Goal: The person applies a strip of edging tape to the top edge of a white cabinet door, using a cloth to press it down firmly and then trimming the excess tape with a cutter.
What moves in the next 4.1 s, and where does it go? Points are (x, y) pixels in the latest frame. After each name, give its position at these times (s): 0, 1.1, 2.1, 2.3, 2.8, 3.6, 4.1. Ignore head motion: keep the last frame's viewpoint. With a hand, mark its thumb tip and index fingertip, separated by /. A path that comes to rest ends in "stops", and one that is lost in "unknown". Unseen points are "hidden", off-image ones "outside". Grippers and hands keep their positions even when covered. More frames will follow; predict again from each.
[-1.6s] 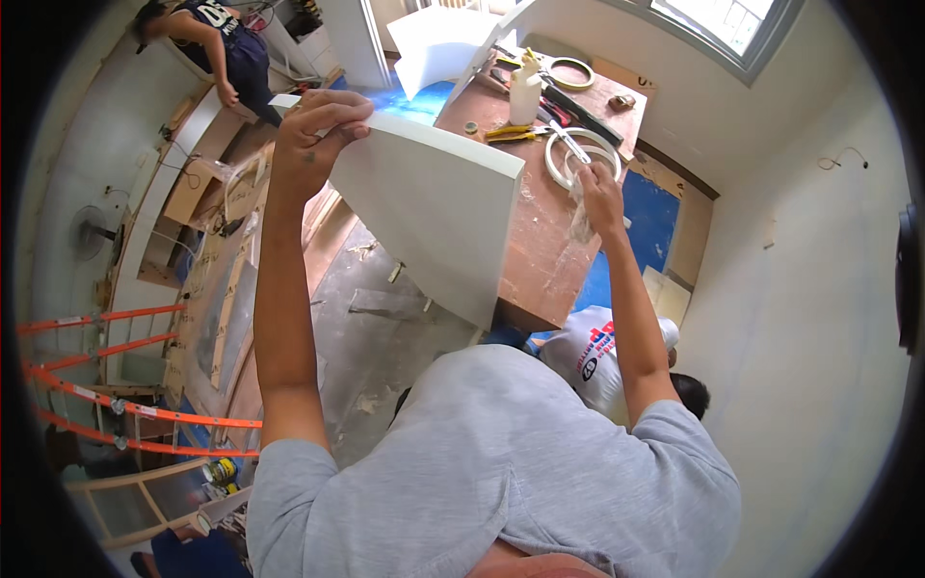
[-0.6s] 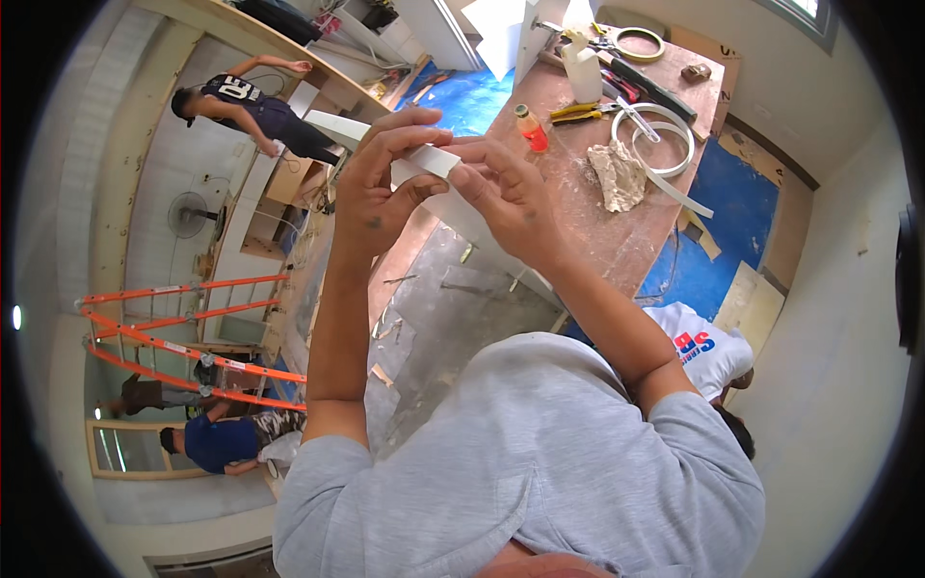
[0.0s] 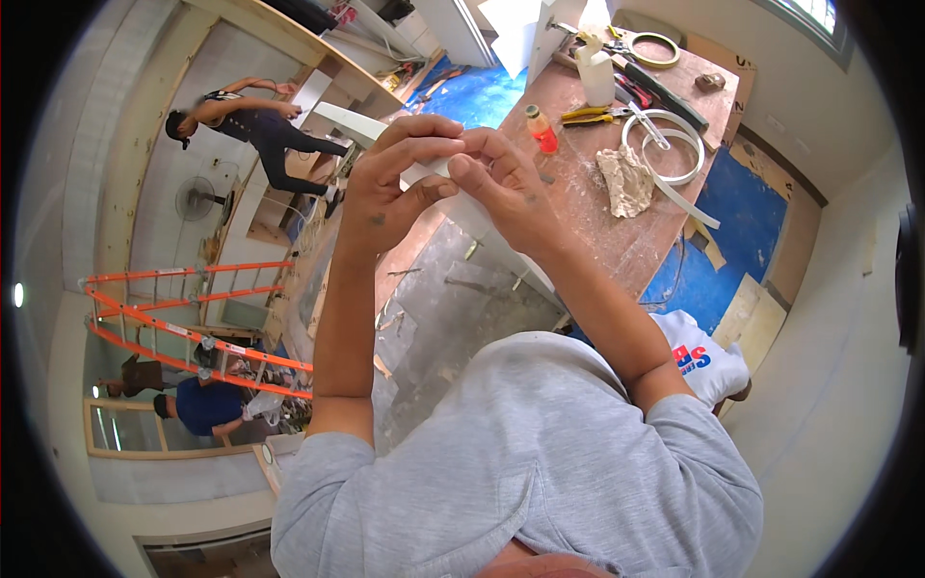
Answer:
white cabinet door with hinges: (465, 214) (420, 236) (409, 188) (399, 205) (387, 193) (390, 199) (380, 203)
left hand: (461, 196)/(460, 144) (440, 176)/(442, 154) (347, 109)/(346, 97) (355, 108)/(354, 97) (348, 96)/(358, 81) (344, 95)/(352, 83) (318, 76)/(322, 65)
right hand: (453, 170)/(442, 152) (441, 171)/(433, 143) (379, 152)/(375, 125) (359, 127)/(352, 99) (362, 127)/(356, 104) (362, 124)/(355, 102) (354, 124)/(352, 106)

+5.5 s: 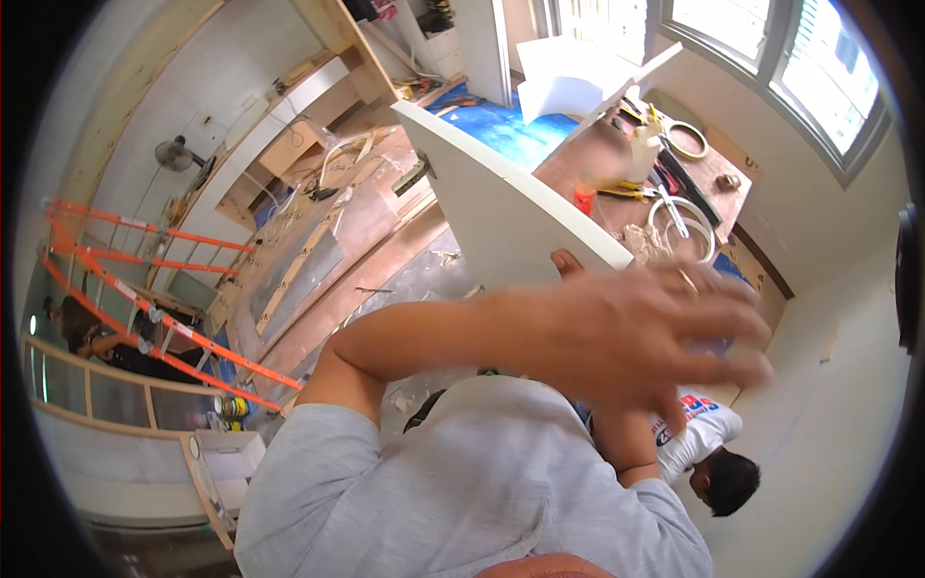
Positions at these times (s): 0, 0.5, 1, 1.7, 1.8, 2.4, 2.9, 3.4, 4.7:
white cabinet door with hinges: (499, 224) (507, 246) (505, 250) (510, 273) (491, 233) (484, 246) (505, 245) (493, 241) (483, 261)
left hand: (669, 441)/(762, 368) (420, 119)/(418, 103) (458, 166)/(463, 144) (527, 223)/(499, 179) (554, 338)/(571, 292) (621, 385)/(635, 324) (566, 249)/(501, 172) (552, 314)/(553, 284) (416, 378)/(422, 376)
right hand: (561, 255)/(589, 231) (558, 245)/(572, 235) (565, 254)/(585, 241) (561, 255)/(585, 242) (564, 256)/(589, 243) (573, 270)/(588, 251) (573, 254)/(590, 226) (590, 243)/(630, 188) (535, 145)/(568, 128)

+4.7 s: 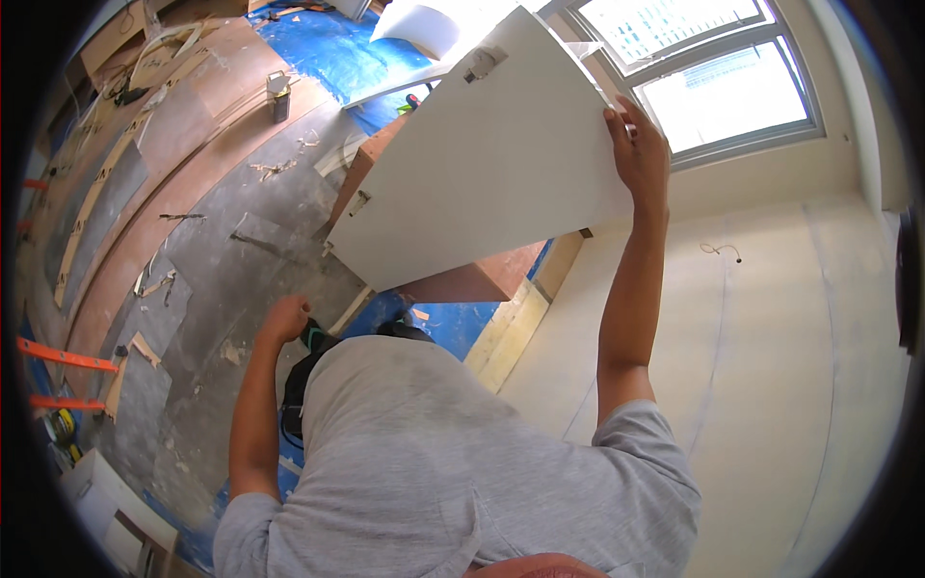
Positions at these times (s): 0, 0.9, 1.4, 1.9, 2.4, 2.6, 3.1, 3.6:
white cabinet door with hinges: (477, 173) (490, 165) (497, 162) (490, 163) (459, 179) (462, 179) (469, 181) (483, 161)
left hand: (300, 314)/(303, 310) (276, 342)/(282, 340) (270, 347)/(274, 336) (278, 339)/(283, 334) (268, 346)/(273, 350) (272, 369)/(276, 363) (267, 359)/(274, 360) (253, 346)/(257, 347)
right hand: (609, 110)/(616, 105) (604, 125)/(606, 94) (631, 147)/(628, 133) (629, 120)/(622, 111) (529, 23)/(529, 14) (541, 18)/(539, 11) (555, 24)/(555, 23) (618, 121)/(619, 110)

